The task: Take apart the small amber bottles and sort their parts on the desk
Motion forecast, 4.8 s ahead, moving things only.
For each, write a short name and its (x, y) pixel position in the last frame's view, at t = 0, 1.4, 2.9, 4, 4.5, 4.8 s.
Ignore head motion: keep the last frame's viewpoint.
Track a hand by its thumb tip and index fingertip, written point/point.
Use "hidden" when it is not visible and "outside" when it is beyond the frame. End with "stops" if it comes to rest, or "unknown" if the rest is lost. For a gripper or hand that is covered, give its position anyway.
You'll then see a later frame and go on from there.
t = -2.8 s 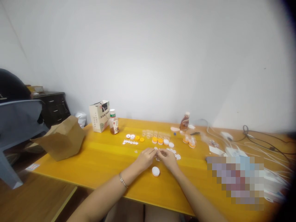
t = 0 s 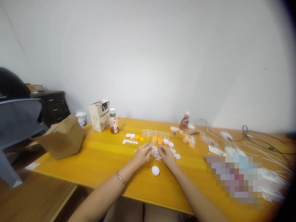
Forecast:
left hand: (152, 149)/(156, 144) (151, 151)/(153, 154) (153, 152)/(153, 156) (150, 146)/(151, 150) stops

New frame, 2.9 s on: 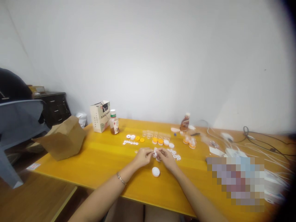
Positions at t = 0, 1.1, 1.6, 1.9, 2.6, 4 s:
white perforated plastic wheel: (156, 151) (161, 148) (158, 152) (158, 151) (156, 152) (175, 154)
left hand: (153, 153)/(153, 158) (150, 147)/(151, 151) (151, 148)/(152, 152) (151, 149)/(152, 153) (153, 152)/(154, 154) (156, 181)/(159, 169)
right hand: (157, 150)/(156, 153) (163, 146)/(162, 147) (158, 151)/(156, 151) (158, 151)/(156, 151) (155, 154)/(153, 152) (175, 152)/(179, 158)

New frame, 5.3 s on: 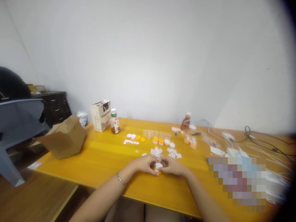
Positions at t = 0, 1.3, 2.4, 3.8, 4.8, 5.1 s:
white round cap: (159, 166) (172, 143) stops
orange plastic disc: (158, 173) (158, 170) (156, 167) (155, 166) (158, 166) hidden
left hand: (159, 176)/(156, 168) (159, 178)/(157, 168) (157, 172)/(155, 166) (150, 160)/(150, 160) (155, 165)/(157, 165) (157, 168)/(159, 169)
right hand: (160, 168)/(160, 167) (171, 144)/(173, 145) (157, 172)/(157, 165) (157, 170)/(158, 166) stops

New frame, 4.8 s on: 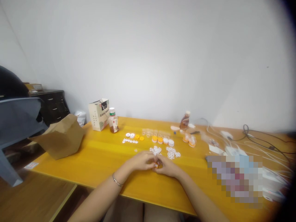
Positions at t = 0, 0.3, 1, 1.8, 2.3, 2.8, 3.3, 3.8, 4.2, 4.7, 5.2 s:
left hand: (154, 163)/(156, 164) (155, 167)/(158, 168) (157, 165)/(158, 165) (150, 156)/(149, 158) (146, 155)/(144, 156) (154, 164)/(153, 164) (155, 164)/(156, 164) (156, 164)/(155, 164) (156, 163)/(155, 163) (156, 164)/(156, 163) (153, 156)/(153, 157)

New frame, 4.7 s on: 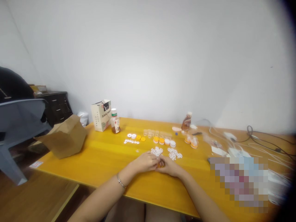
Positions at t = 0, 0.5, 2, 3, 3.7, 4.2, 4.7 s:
orange plastic disc: (159, 166) (157, 165) (158, 164) hidden (143, 138) stops
white perforated plastic wheel: hidden (158, 160) (158, 158) (170, 149) hidden hidden hidden
left hand: (157, 165)/(158, 164) (155, 157)/(155, 158) (152, 161)/(153, 160) (143, 138)/(144, 141) (156, 156)/(156, 155) (157, 167)/(159, 169) (158, 170)/(161, 171)
right hand: (157, 169)/(160, 165) (157, 169)/(159, 164) (157, 167)/(158, 163) (167, 149)/(167, 150) (183, 142)/(185, 140) (191, 140)/(198, 138) unknown

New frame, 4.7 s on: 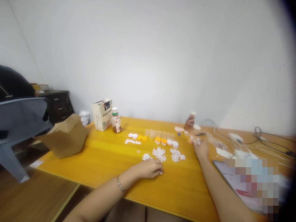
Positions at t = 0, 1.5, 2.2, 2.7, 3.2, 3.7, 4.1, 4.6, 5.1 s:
small white disc: (160, 172) (129, 141) hidden hidden hidden hidden hidden hidden hidden
clear plastic bottle cover: hidden (163, 165) (158, 164) (160, 164) (160, 164) (160, 164) (162, 164) (168, 155) (158, 135)
left hand: (160, 172)/(163, 174) (129, 142)/(130, 140) (157, 181)/(156, 165) (160, 174)/(159, 167) (159, 174)/(157, 167) (158, 174)/(158, 167) (160, 175)/(156, 166) stops

